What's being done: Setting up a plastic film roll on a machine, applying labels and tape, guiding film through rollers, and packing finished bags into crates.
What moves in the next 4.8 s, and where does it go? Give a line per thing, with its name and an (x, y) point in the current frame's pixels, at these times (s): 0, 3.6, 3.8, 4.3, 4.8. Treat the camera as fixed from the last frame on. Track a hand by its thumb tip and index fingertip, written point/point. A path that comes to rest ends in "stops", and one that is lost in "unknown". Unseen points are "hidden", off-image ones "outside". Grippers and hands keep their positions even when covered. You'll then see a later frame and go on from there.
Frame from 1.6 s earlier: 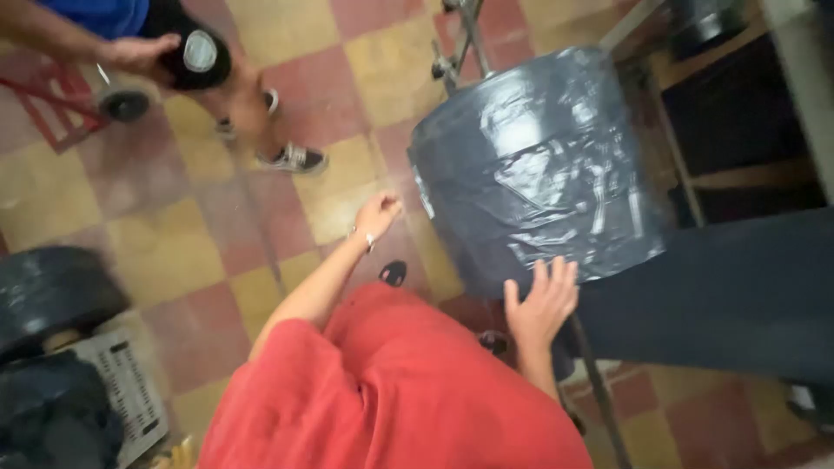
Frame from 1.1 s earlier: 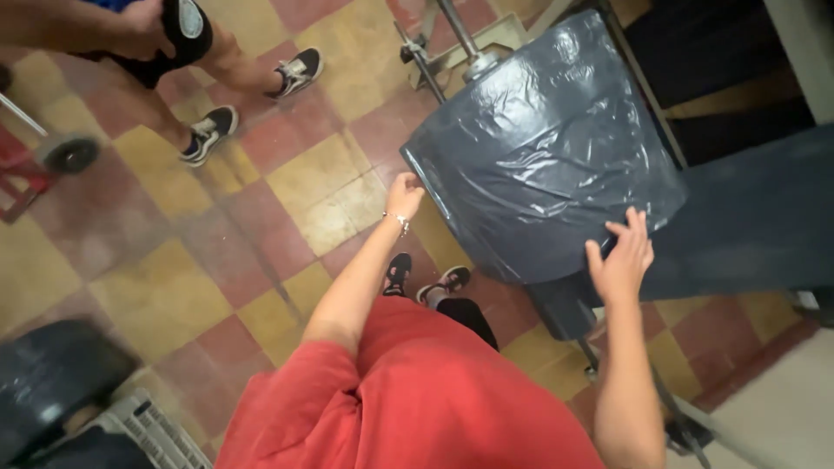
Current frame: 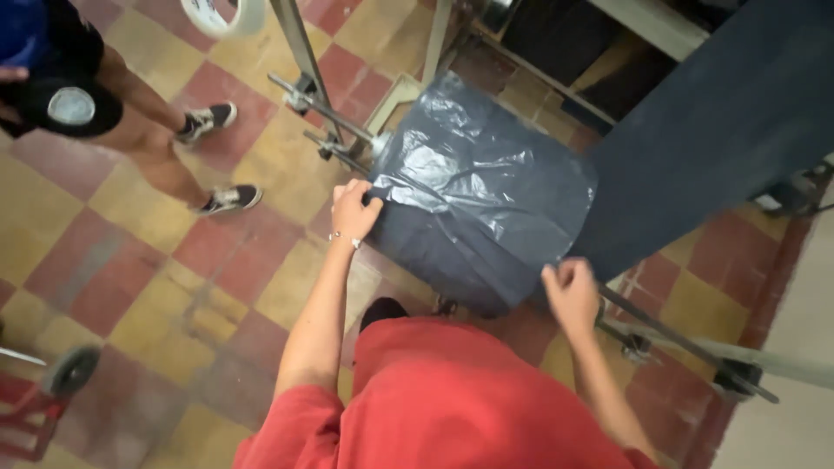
left hand: (379, 201)/(374, 193) (404, 434)/(414, 446) outside outside outside
right hand: (543, 269)/(561, 276) outside outside outside outside

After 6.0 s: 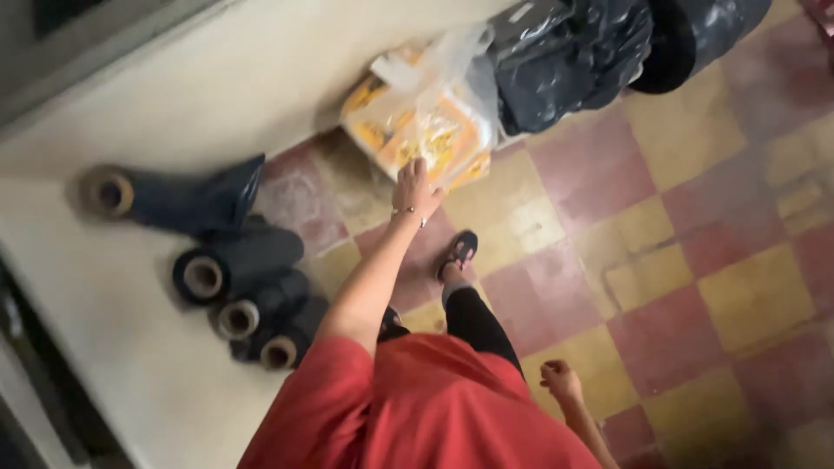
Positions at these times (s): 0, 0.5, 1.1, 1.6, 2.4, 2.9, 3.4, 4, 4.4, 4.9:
large clear plastic bag: (430, 98) (445, 87) (433, 80) (425, 102) (418, 115) (437, 101) (437, 101) hidden hidden hidden
crumpled yellow printed bag: hidden hidden hidden hidden (424, 139) (446, 103) (711, 284) outside outside outside
left hand: (441, 185)/(424, 159) (442, 57)/(450, 45) (393, 90)/(390, 90) (439, 168)/(435, 173) (429, 163)/(427, 156) (449, 93)/(440, 88) (707, 266)/(709, 253) outside outside outside
right hand: (544, 363)/(545, 361) (526, 230)/(526, 222) (407, 124)/(437, 86) (433, 180)/(436, 175) (403, 203)/(407, 200) (462, 194)/(470, 188) (733, 313)/(748, 294) outside outside outside

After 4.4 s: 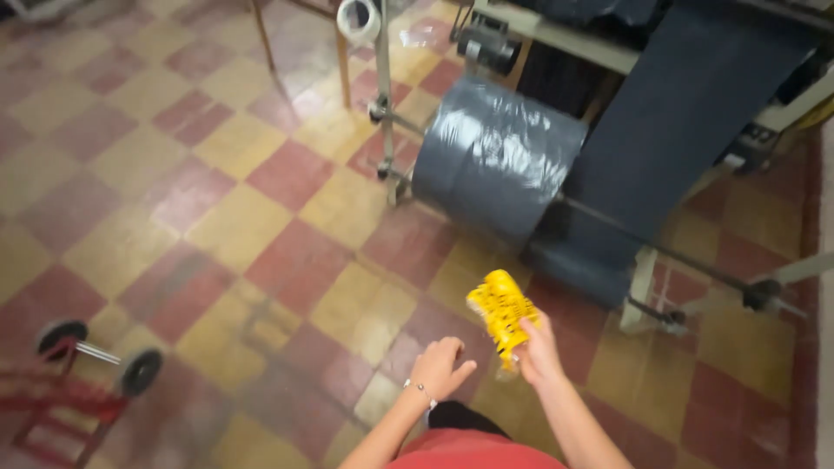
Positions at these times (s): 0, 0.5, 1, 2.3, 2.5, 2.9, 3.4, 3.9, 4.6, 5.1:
large dark gray plastic film roll: (495, 159) (495, 159) (513, 156) (510, 163) (507, 169) (507, 169) (507, 171) (512, 170) (506, 181) (514, 179)
crumpled yellow printed bag: (503, 315) (563, 126) (501, 121) (453, 104) (584, 139) (473, 114) (438, 122) (460, 102) (463, 118) (466, 101)
left hand: (471, 362)/(460, 353) (437, 173)/(425, 162) (441, 153)/(430, 132) (435, 135)/(431, 130) (428, 162)/(422, 152) (432, 144)/(427, 135) (435, 151)/(425, 139) (437, 134)/(432, 124) (430, 145)/(427, 135) (423, 135)/(421, 131)
right hand: (520, 316)/(525, 302) (555, 147)/(573, 126) (489, 133)/(492, 124) (454, 118)/(456, 105) (562, 156)/(575, 138) (466, 129)/(474, 117) (438, 130)/(442, 124) (445, 109)/(447, 107) (462, 130)/(465, 121) (457, 113)/(455, 108)

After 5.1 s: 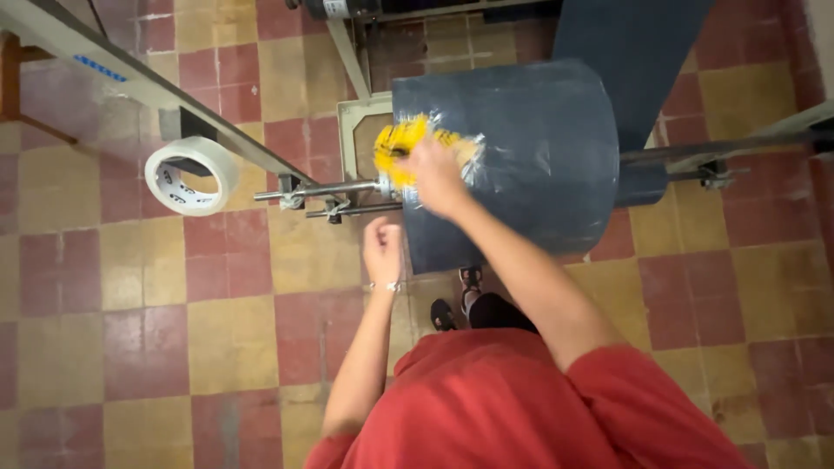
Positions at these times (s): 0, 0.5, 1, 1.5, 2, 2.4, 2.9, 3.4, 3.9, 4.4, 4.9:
large dark gray plastic film roll: (506, 164) (495, 170) (487, 173) (497, 163) (494, 166) (493, 172) (482, 168) (488, 172) stops
crumpled yellow printed bag: (417, 151) (622, 140) (483, 137) (397, 181) (409, 183) (545, 159) (620, 207) (678, 332) (706, 404) outside outside
left hand: (394, 229)/(383, 221) (420, 233)/(400, 221) (403, 217)/(388, 203) (416, 246)/(398, 232) (407, 221)/(395, 209) (397, 201)/(392, 190) (409, 230)/(394, 214) (656, 352)/(654, 310) (720, 408)/(703, 396) (687, 406)/(671, 405) (657, 422)/(662, 410)
right hand: (418, 176)/(408, 171) (619, 146)/(622, 133) (475, 162)/(478, 132) (400, 202)/(395, 194) (416, 209)/(407, 189) (513, 188)/(523, 166) (600, 235)/(605, 219) (716, 361)/(728, 337) (749, 442)/(739, 432) outside outside

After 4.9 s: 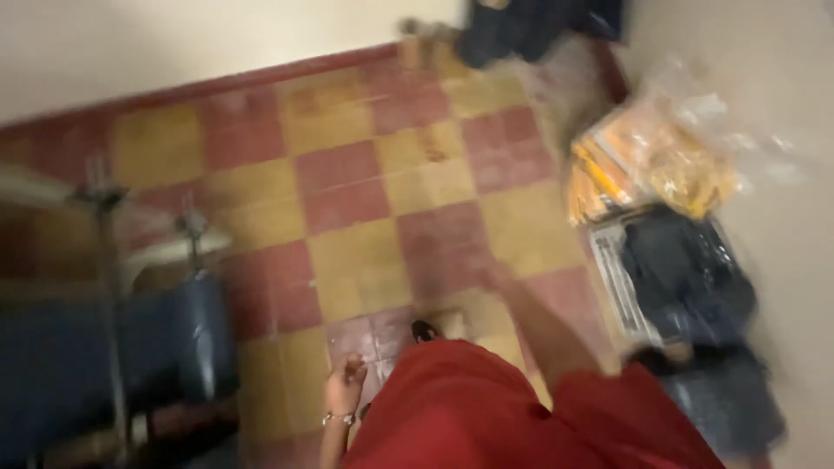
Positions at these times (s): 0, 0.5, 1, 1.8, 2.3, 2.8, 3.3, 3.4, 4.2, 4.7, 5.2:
left hand: (365, 365)/(358, 353) outside outside outside outside outside outside outside outside outside outside
right hand: (476, 283)/(482, 284) (214, 444)/(216, 436) outside outside outside outside outside outside outside outside outside

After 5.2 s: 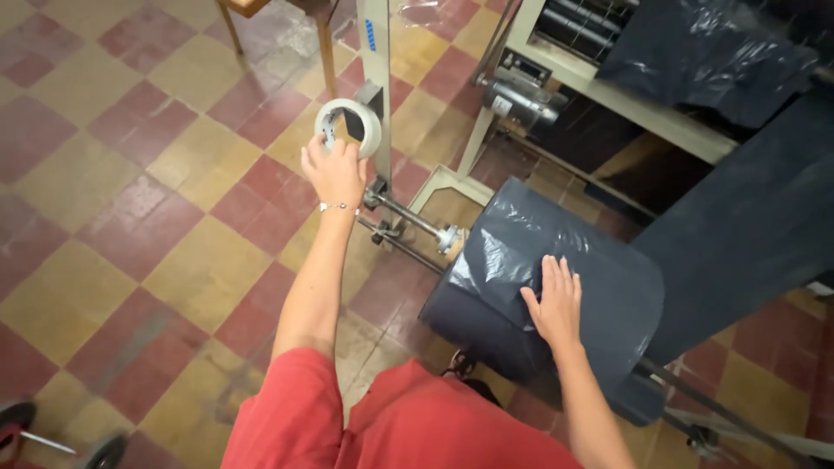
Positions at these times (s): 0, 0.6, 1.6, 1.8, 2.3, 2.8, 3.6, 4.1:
roll of clear tape: (348, 129) (488, 293) (545, 350) (559, 345) (554, 366) (543, 359) (540, 354) (537, 351)
left hand: (365, 162)/(354, 155) (479, 344)/(473, 313) (532, 365)/(540, 342) (542, 373)/(546, 355) (528, 350)/(541, 319) (532, 346)/(557, 335) (530, 343)/(547, 329) (522, 327)/(538, 312)
right hand: (521, 289)/(545, 258) (508, 313)/(501, 282) (542, 387)/(541, 379) (552, 380)/(548, 374) (572, 411)/(572, 374) (553, 383)/(543, 361) (551, 373)/(540, 358) (545, 369)/(534, 350)

